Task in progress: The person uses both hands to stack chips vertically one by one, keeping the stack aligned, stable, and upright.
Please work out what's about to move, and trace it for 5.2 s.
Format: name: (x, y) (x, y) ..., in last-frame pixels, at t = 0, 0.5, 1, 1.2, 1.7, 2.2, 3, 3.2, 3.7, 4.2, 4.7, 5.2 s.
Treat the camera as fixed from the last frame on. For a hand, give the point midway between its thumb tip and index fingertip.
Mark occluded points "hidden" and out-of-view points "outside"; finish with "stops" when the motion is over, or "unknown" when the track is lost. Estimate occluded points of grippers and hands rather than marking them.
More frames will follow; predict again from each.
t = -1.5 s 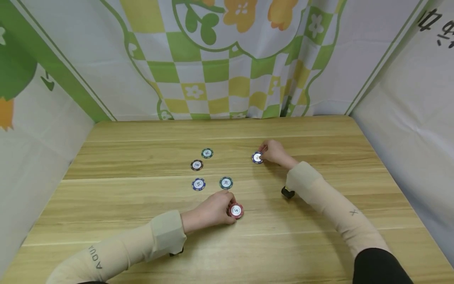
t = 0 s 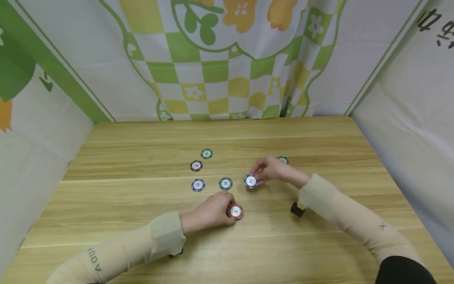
blue poker chip: (251, 181) (247, 191) (242, 201) (241, 204) (239, 209) (237, 210) stops
right hand: (247, 176) (243, 185) (239, 194) (237, 197) (236, 202) (235, 203) (234, 204) (236, 202) (248, 187) (260, 170) (268, 160) (273, 156)

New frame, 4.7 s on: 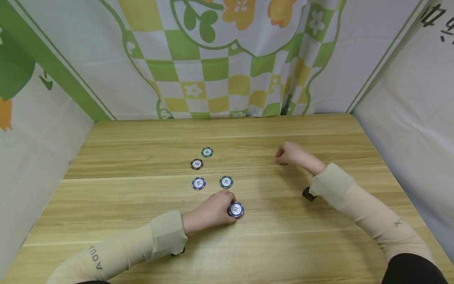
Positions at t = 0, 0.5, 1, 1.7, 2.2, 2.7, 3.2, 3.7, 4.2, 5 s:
green poker chip: (283, 163) (283, 163) (283, 160) (282, 160) (280, 162) (276, 166) (271, 171) (267, 179) (262, 184) (250, 195)
right hand: (268, 158) (274, 155) (276, 157) (276, 162) (274, 159) (272, 162) (268, 168) (263, 174) (258, 179) (247, 189)

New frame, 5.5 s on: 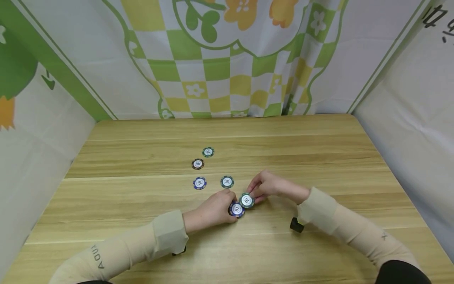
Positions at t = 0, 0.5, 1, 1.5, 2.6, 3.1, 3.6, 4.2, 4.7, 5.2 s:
green poker chip: (247, 200) (243, 203) (240, 206) (237, 208) stops
right hand: (243, 194) (240, 197) (237, 199) (235, 202) (235, 199) (235, 206) (234, 210) stops

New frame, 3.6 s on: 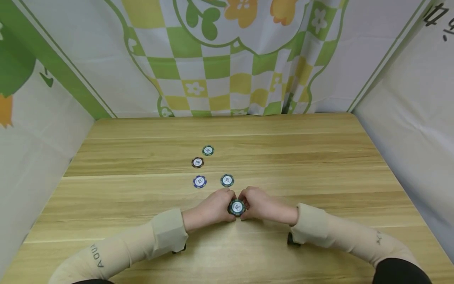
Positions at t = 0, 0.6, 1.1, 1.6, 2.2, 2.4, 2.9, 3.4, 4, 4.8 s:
left hand: (229, 209) (229, 210) (228, 209) (228, 210) (225, 183) (223, 179) stops

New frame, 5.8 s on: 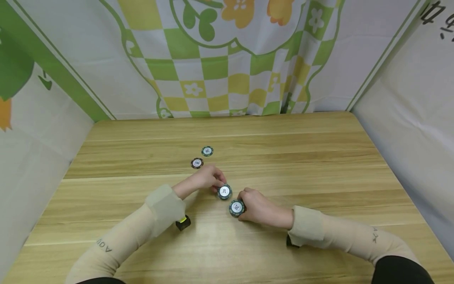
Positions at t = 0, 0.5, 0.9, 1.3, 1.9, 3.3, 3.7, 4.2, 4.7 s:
green poker chip: (224, 192) (227, 195) (228, 198) (230, 201) (233, 204) (236, 206) stops
left hand: (218, 184) (221, 189) (222, 191) (223, 193) (225, 198) (228, 201) (227, 199) (219, 183) (208, 175)

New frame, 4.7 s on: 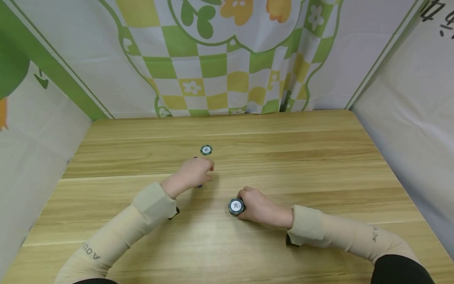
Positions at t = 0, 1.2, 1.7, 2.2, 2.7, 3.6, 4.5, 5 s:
blue poker chip: (199, 185) (199, 181) (199, 181) (199, 185) (202, 191) (217, 195) (225, 197) (227, 198)
left hand: (207, 174) (196, 181) (196, 181) (196, 180) (198, 183) (211, 187) (217, 189) (219, 191)

